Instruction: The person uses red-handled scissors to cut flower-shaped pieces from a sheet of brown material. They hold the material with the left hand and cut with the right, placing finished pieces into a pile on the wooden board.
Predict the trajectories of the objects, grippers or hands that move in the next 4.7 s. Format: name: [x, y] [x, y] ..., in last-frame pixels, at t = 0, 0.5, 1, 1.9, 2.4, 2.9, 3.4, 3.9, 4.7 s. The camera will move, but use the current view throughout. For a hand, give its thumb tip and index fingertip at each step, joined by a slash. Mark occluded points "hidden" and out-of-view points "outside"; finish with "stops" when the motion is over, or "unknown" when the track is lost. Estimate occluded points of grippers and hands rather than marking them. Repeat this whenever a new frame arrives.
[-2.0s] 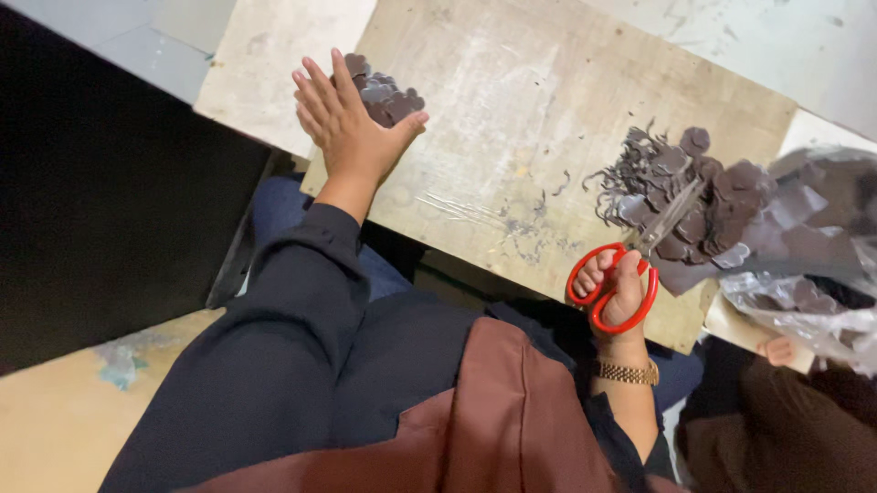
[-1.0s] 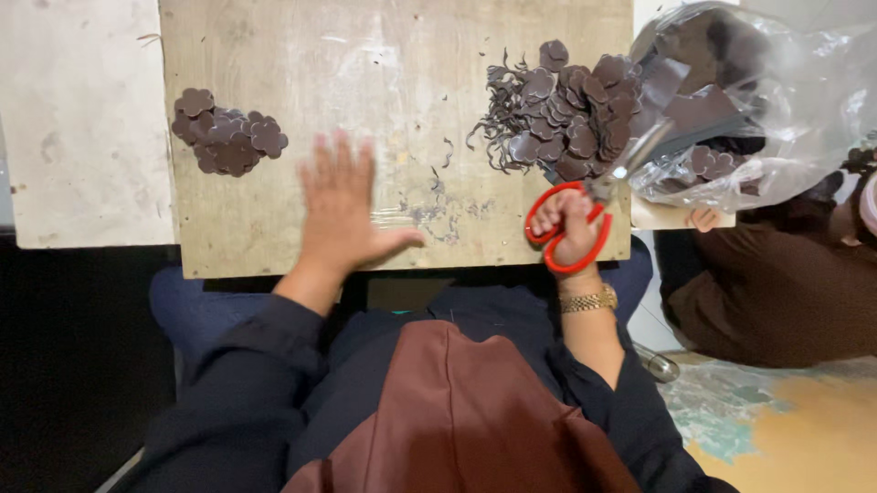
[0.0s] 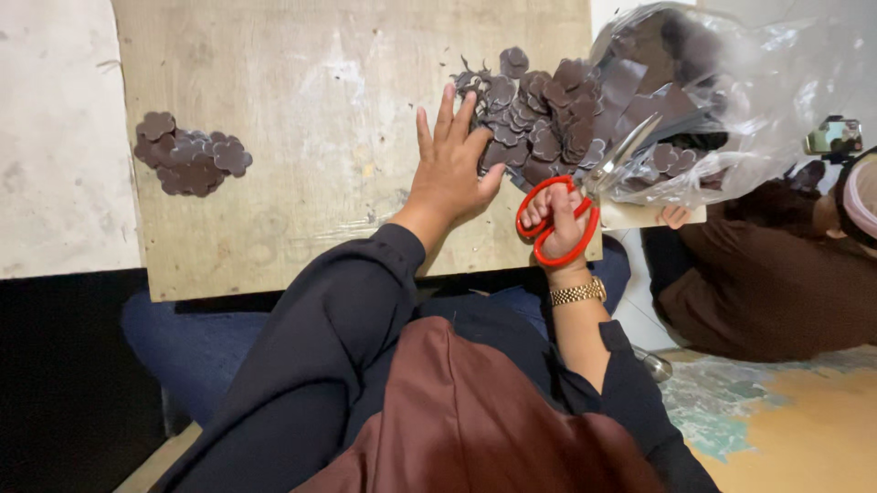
red-handled scissors: [585, 192] [588, 189] [577, 185] [562, 167] [561, 167] [559, 165] [558, 165] [557, 165] [552, 172]
brown piece with flower outline: hidden [471, 167] [456, 164] [459, 151] [454, 153] [459, 153] [460, 152] [457, 142] [437, 101]
left hand: [503, 169]/[487, 136] [477, 164]/[458, 149] [440, 202]/[379, 131] [475, 169]/[454, 139] [470, 171]/[447, 135] [477, 170]/[451, 133] [473, 173]/[459, 132] [472, 166]/[447, 124] [458, 108]/[421, 73]
right hand: [562, 176]/[552, 196] [559, 172]/[552, 193] [549, 163]/[540, 190] [531, 143]/[517, 174] [530, 143]/[517, 176] [525, 144]/[513, 175] [525, 144]/[513, 171] [522, 144]/[513, 173] [514, 153]/[508, 184]

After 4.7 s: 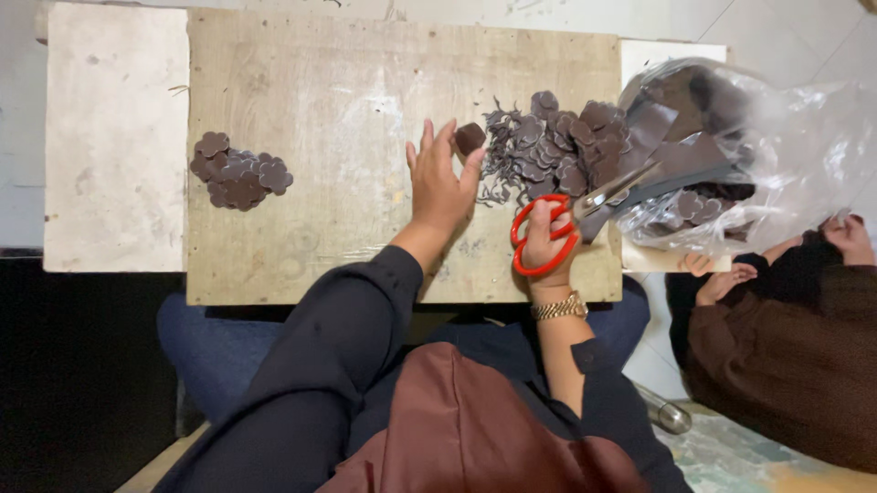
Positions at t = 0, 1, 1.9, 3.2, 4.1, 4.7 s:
red-handled scissors: [575, 211] [576, 206] [579, 216] [476, 257] [466, 243] [450, 250]
brown piece with flower outline: [469, 138] [454, 129] [447, 211] [409, 194] [408, 186] [413, 194]
left hand: [488, 146]/[456, 112] [420, 128]/[474, 111] [438, 223]/[441, 223] [399, 199]/[404, 187] [401, 195]/[404, 188] [418, 204]/[412, 204]
right hand: [539, 191]/[531, 219] [538, 186]/[529, 209] [522, 215]/[516, 225] [437, 300]/[448, 265] [440, 288]/[441, 235] [451, 285]/[421, 256]

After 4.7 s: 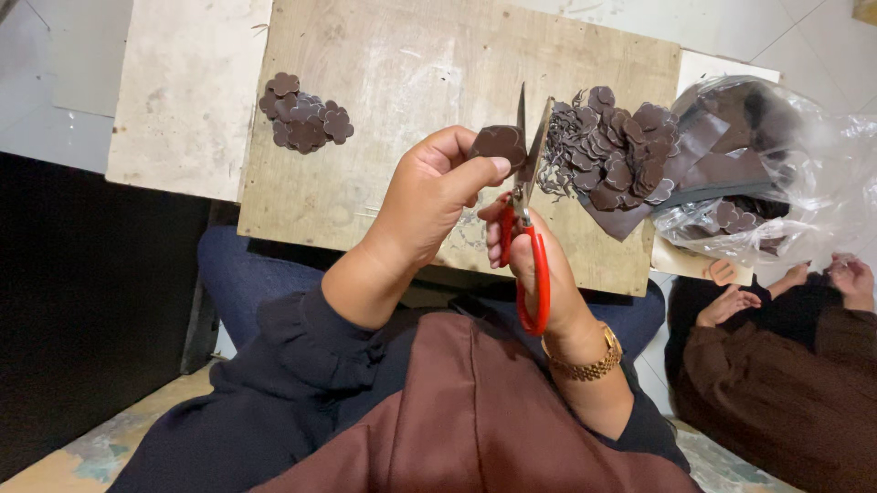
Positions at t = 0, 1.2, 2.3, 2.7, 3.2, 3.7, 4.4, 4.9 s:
brown piece with flower outline: [499, 148] [508, 142] [517, 148] [516, 150] [507, 147] [511, 147] [503, 140] [503, 139]
left hand: [500, 159]/[494, 159] [503, 158]/[489, 157] [520, 163]/[498, 172] [521, 162]/[507, 172] [511, 157]/[492, 170] [515, 156]/[498, 173] [498, 154]/[489, 160] [498, 153]/[486, 161]
right hand: [523, 237]/[484, 214] [526, 252]/[480, 219] [526, 242]/[476, 215] [523, 234]/[474, 209] [518, 235]/[479, 218] [521, 228]/[483, 247] [523, 233]/[490, 244] [520, 238]/[491, 248]

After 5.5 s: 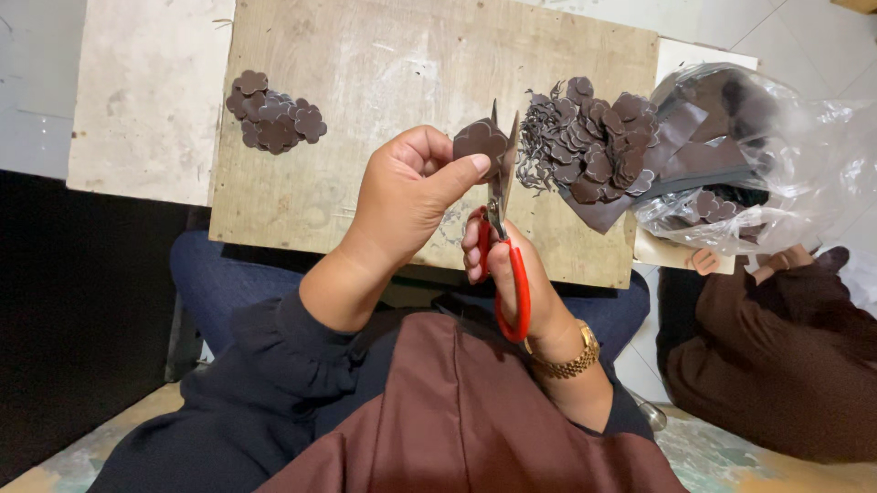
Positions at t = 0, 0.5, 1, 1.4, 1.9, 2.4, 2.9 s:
brown piece with flower outline: [480, 145] [481, 149] [481, 146] [483, 155] [478, 159] stops
right hand: [503, 246]/[466, 235] [505, 247]/[470, 242] [503, 251]/[468, 243] [507, 258]/[465, 234] [506, 263]/[457, 233] [507, 263]/[459, 243] [499, 272]/[451, 227]

